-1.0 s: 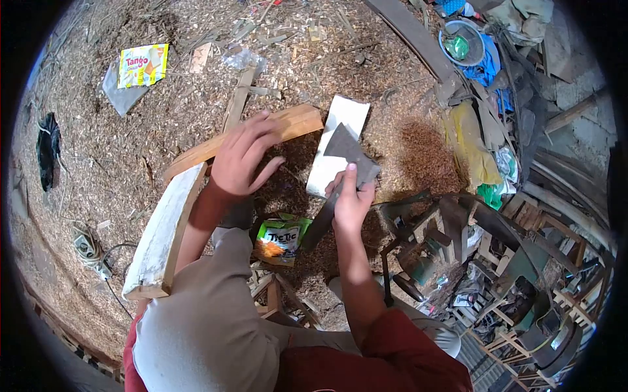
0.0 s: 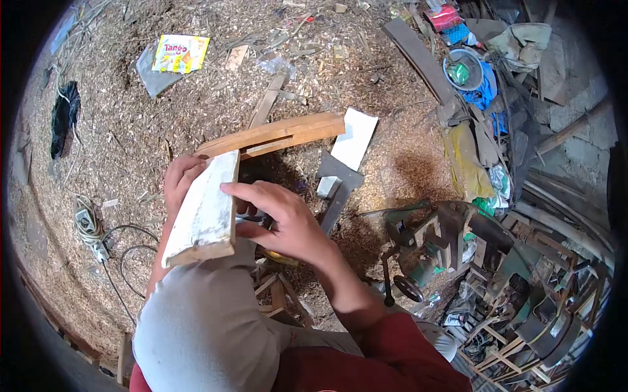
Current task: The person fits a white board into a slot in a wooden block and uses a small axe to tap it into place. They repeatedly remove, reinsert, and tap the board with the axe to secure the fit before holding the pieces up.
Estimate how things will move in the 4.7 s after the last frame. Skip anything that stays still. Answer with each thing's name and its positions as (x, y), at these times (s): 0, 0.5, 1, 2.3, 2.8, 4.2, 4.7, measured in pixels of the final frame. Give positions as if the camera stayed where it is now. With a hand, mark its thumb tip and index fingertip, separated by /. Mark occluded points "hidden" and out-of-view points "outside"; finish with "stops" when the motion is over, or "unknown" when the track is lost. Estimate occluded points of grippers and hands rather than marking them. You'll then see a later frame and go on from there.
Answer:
white board: (206, 211) (332, 196) (393, 236) (314, 244) (315, 232) (308, 256) (323, 220)
slotted wooden block: (273, 136) (289, 129) (303, 183) (323, 226) (319, 203) (315, 193) (306, 207)
left hand: (209, 183)/(203, 165) (250, 150)/(233, 100) (283, 195)/(292, 161) (362, 195)/(330, 178) (372, 142)/(353, 122) (371, 139)/(354, 117) (336, 147)/(311, 124)
right hand: (239, 231)/(227, 182) (366, 224)/(382, 199) (438, 280)/(449, 262) (326, 302)/(340, 270) (322, 293)/(338, 264) (329, 311)/(333, 286) (323, 284)/(328, 263)

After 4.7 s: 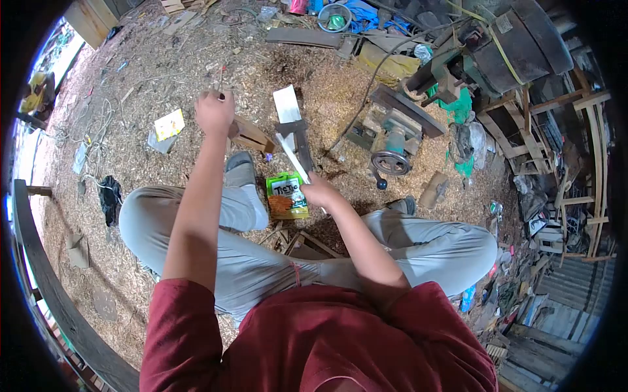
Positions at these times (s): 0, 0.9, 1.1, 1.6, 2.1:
white board: (293, 160) (274, 125) stops
slotted wooden block: (247, 134) (246, 138) (252, 135) (270, 106) (355, 104)
left hand: (229, 92)/(221, 94) (222, 110)/(218, 104) (233, 103)/(230, 98) (198, 63)/(195, 59) (198, 34)/(217, 32)
right hand: (300, 188)/(303, 178) (279, 175)/(281, 164) (282, 176)/(286, 158) (318, 139)/(349, 97) (431, 170)/(493, 136)

